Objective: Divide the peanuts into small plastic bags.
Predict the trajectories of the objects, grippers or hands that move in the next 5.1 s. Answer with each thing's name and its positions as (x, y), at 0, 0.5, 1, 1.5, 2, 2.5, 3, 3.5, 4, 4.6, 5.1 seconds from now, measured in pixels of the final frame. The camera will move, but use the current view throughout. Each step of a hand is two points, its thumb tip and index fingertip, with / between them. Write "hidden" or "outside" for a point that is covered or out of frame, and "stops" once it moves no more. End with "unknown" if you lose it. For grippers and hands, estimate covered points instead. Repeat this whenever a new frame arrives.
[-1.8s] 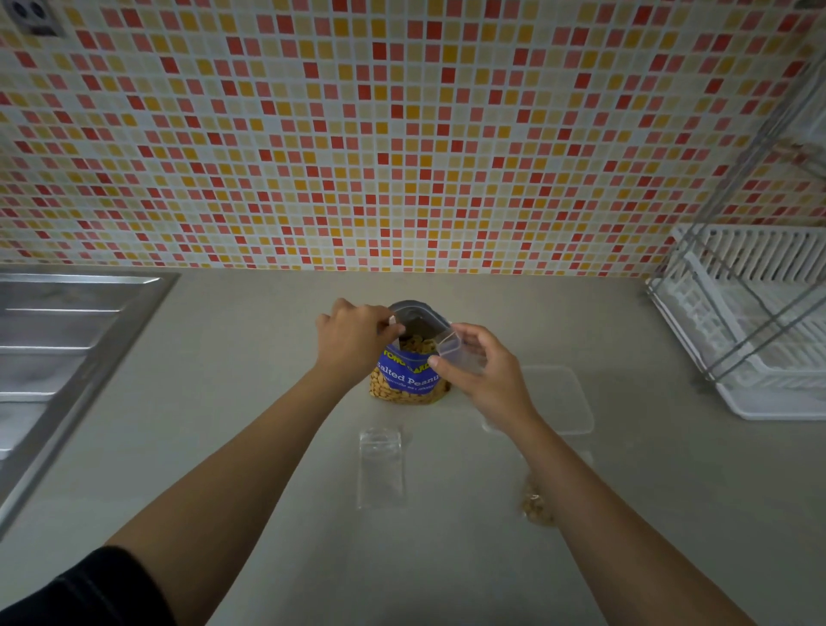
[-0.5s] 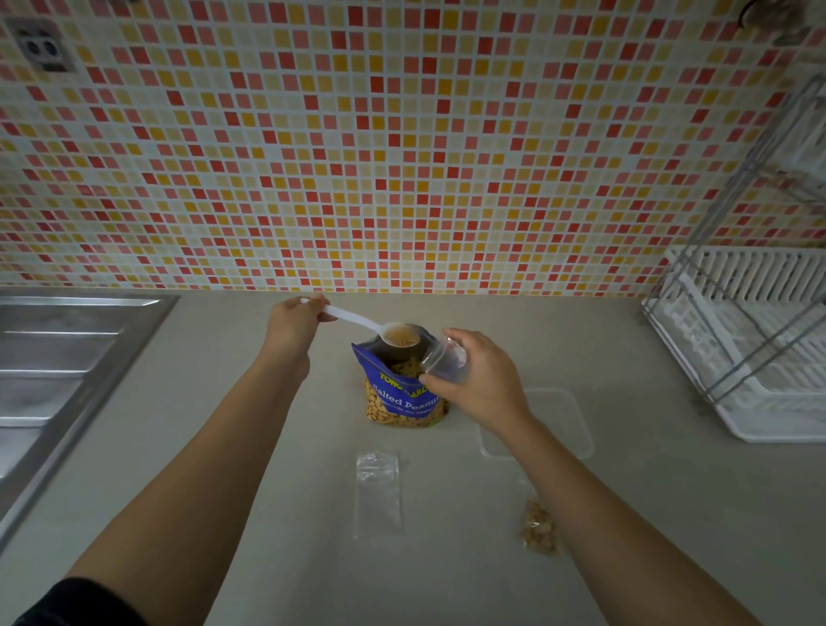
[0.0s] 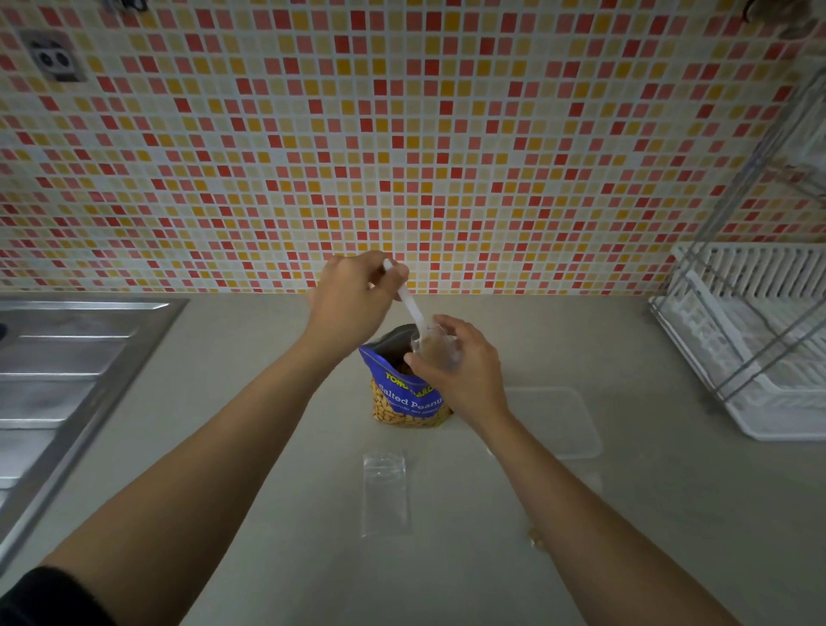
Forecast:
white plastic spoon: (410, 305) (401, 271) (414, 348) (405, 348) (380, 338) (377, 311) (420, 298) (395, 355) (382, 353) stops
small clear zip bag: (436, 348) (449, 341) (475, 375) (476, 375) (468, 361) (441, 352) (441, 345) (482, 377) (495, 437) (518, 514) (511, 517)
small clear zip bag: (385, 494) (385, 494) (385, 494) (385, 494) (385, 494) (385, 494) (385, 494) (385, 494) (385, 494) (385, 494) (401, 480)
left hand: (398, 258)/(398, 276) (370, 224)/(378, 240) (409, 324)/(407, 326) (377, 318)/(385, 330) (341, 308)/(351, 317) (336, 273)/(348, 283) (420, 248)/(416, 269) (389, 328)/(377, 322) (485, 454)/(477, 425) (500, 521)/(495, 494) (390, 477)/(388, 462)
right hand: (407, 353)/(434, 316) (425, 341)/(451, 317) (444, 369)/(464, 351) (446, 374)/(464, 351) (440, 369)/(462, 335) (410, 364)/(435, 333) (409, 348)/(436, 323) (482, 350)/(478, 334) (497, 413)/(497, 405) (516, 482)/(515, 480) (439, 483)/(441, 478)

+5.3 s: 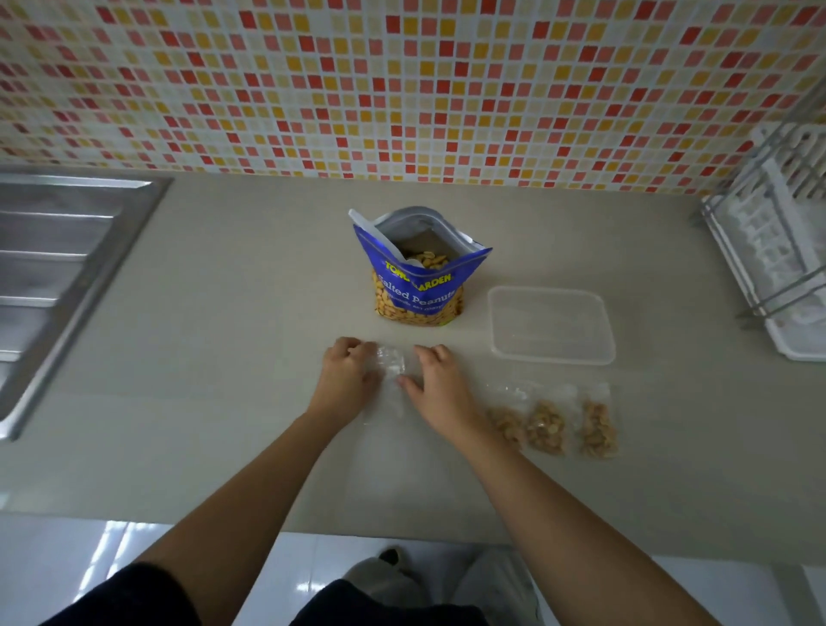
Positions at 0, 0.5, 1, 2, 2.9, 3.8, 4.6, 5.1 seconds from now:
white plastic spoon: (378, 236) (378, 236) (378, 236) (378, 236) (378, 236) hidden (399, 244) (374, 223)
small clear zip bag: (386, 381) (381, 383) (367, 356) (405, 267) (476, 243) (476, 243) (481, 245) (472, 242)
left hand: (375, 375)/(371, 352) (375, 370)/(373, 373) (353, 320)/(358, 335) (367, 247)/(386, 233) (371, 203)/(347, 190) (393, 193)/(382, 203) (373, 201)/(381, 227) (324, 180)/(343, 197)
right hand: (400, 377)/(413, 354) (393, 381)/(405, 353) (405, 347)/(427, 329) (412, 288)/(449, 209) (443, 261)/(465, 232) (446, 257)/(466, 240) (449, 256)/(470, 239) (443, 259)/(471, 224)

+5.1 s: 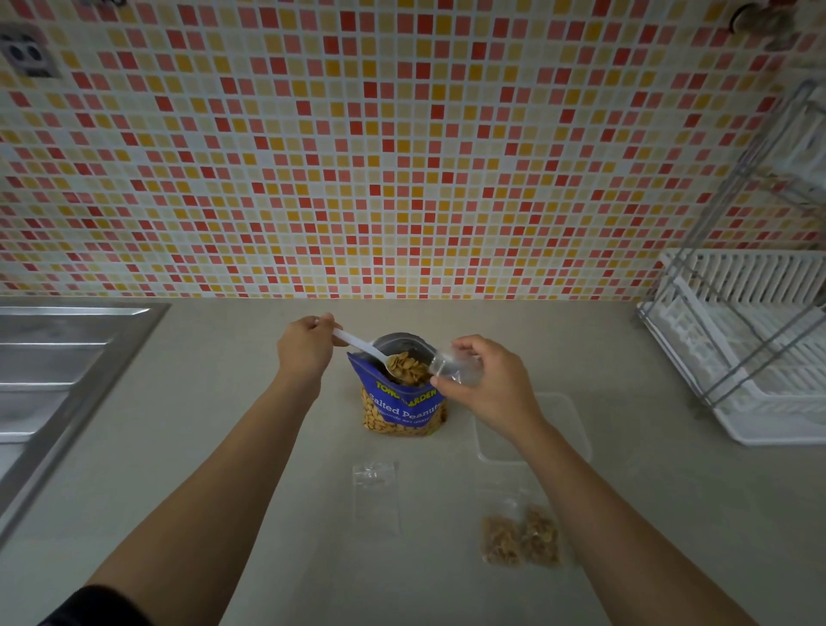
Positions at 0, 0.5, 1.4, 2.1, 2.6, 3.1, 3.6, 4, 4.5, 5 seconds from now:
white plastic spoon: (366, 347) (365, 322) hidden (396, 360) (386, 350) (366, 322) (379, 285) (378, 362) (371, 358) (371, 358)
small clear zip bag: (456, 369) (435, 357) (460, 373) (467, 376) (471, 366) (446, 365) (434, 357) (432, 418) (439, 476) (462, 530)
left hand: (323, 313)/(338, 325) (321, 284)/(336, 294) (396, 344)/(392, 341) (373, 330)/(382, 353) (339, 321)/(347, 333) (317, 290)/(329, 298) (345, 226)/(350, 247) (372, 344)/(361, 335) (428, 475)/(426, 457) (445, 532)/(445, 505)
right hand: (430, 379)/(451, 346) (409, 369)/(431, 339) (430, 361)/(453, 347) (440, 369)/(453, 353) (442, 365)/(464, 338) (422, 372)/(443, 339) (411, 354)/(431, 333) (449, 383)/(438, 370) (459, 441)/(458, 437) (473, 494)/(473, 488)

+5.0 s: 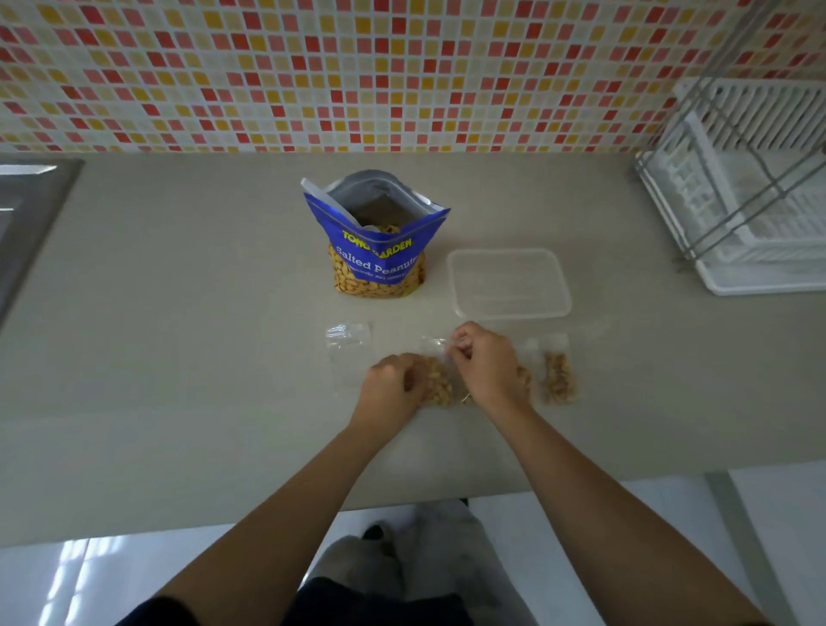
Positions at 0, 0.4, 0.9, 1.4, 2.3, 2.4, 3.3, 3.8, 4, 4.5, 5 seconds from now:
white plastic spoon: (332, 205) (332, 205) (332, 205) (332, 205) hidden hidden hidden (367, 215) (367, 207) hidden hidden
small clear zip bag: (350, 355) (352, 349) (350, 358) (356, 310) (388, 238) (391, 237) (399, 217) (434, 205) (433, 204) (439, 198) (442, 199)
left hand: (422, 382)/(422, 359) (340, 341)/(339, 327) (331, 346)/(334, 333) (331, 303)/(342, 294) (342, 219)/(353, 205) (337, 214)/(348, 202) (365, 189)/(353, 157) (354, 185)/(354, 190) (352, 168)/(350, 170) (360, 177)/(353, 180) (333, 171)/(334, 183)
right hand: (450, 347)/(450, 342) (414, 341)/(411, 328) (363, 352)/(367, 339) (368, 312)/(389, 278) (432, 235)/(441, 201) (441, 226)/(447, 196) (366, 241)/(383, 186) (401, 215)/(422, 189) (405, 213)/(423, 189) (413, 204)/(432, 184) (415, 194)/(433, 181)

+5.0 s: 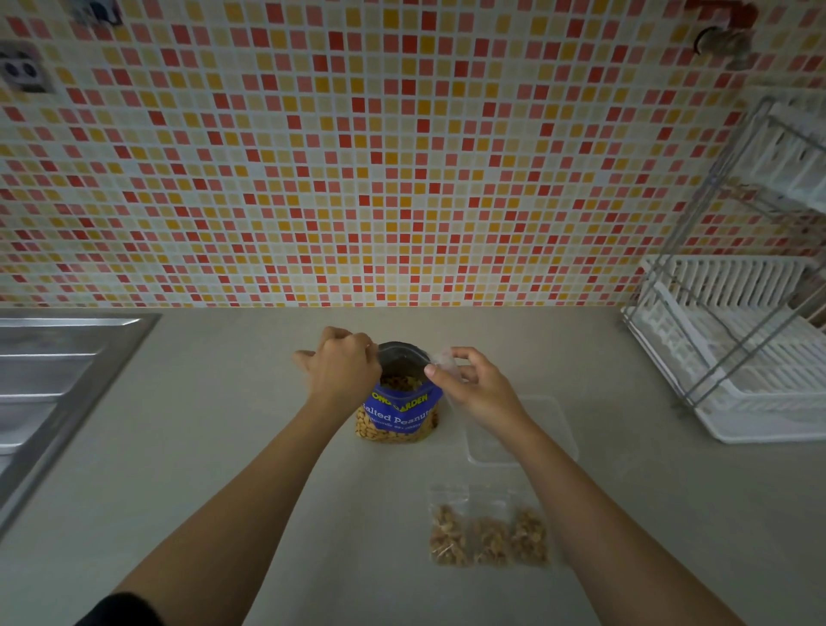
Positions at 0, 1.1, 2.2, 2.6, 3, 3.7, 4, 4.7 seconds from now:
white plastic spoon: hidden (355, 352) (377, 364) (384, 368) (370, 356) (360, 351) (352, 338) (362, 292)
small clear zip bag: (450, 369) (442, 364) (439, 358) (447, 366) (450, 359) (438, 370) (433, 369) (427, 363)
left hand: (364, 340)/(363, 347) (304, 319)/(315, 324) (388, 341)/(384, 341) (353, 335)/(360, 346) (325, 323)/(338, 331) (310, 322)/(323, 327) (297, 308)/(311, 312) (327, 253)/(341, 267)
right hand: (429, 363)/(444, 349) (418, 378)/(437, 342) (419, 359)/(437, 347) (424, 363)/(437, 352) (425, 364)/(443, 344) (416, 377)/(439, 346) (413, 380)/(433, 350) (401, 362)/(428, 340)

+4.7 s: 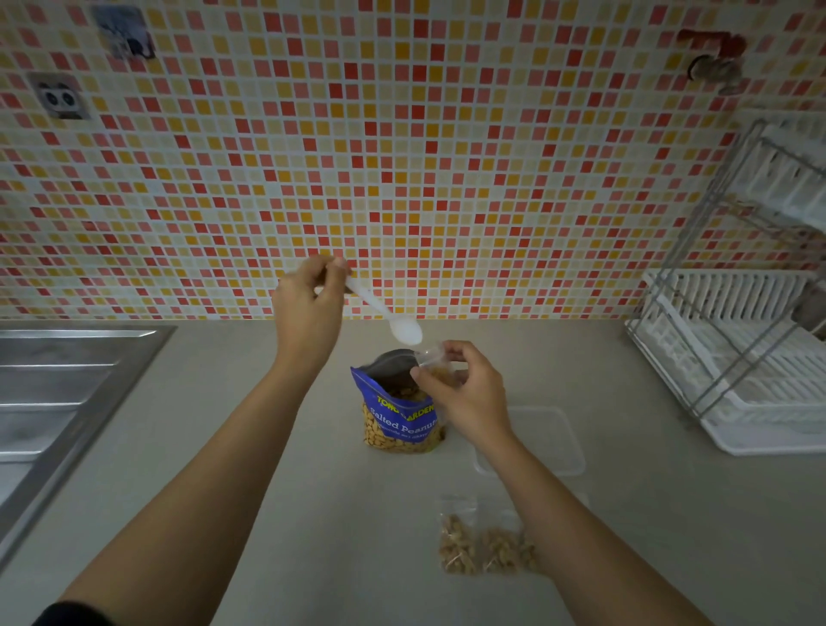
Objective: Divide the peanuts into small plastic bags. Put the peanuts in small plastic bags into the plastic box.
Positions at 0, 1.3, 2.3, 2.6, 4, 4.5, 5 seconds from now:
white plastic spoon: (376, 303) (364, 374) stops
small clear zip bag: (438, 370) (414, 538) (386, 533) stops
small clear zip bag: (578, 539) (578, 539) (578, 539) (608, 540) (719, 556) (718, 562) (640, 559)
left hand: (343, 267)/(355, 280) (390, 543)/(396, 524) (486, 552)/(488, 532) (552, 568)/(545, 552) (613, 492)/(608, 494) (621, 524)/(607, 513) (573, 550)/(556, 530)
right hand: (412, 370)/(437, 349) (443, 504)/(435, 485) (569, 538)/(554, 522) (591, 543)/(586, 521) (623, 494)/(623, 502) (632, 491)/(633, 498) (588, 513)/(593, 500)

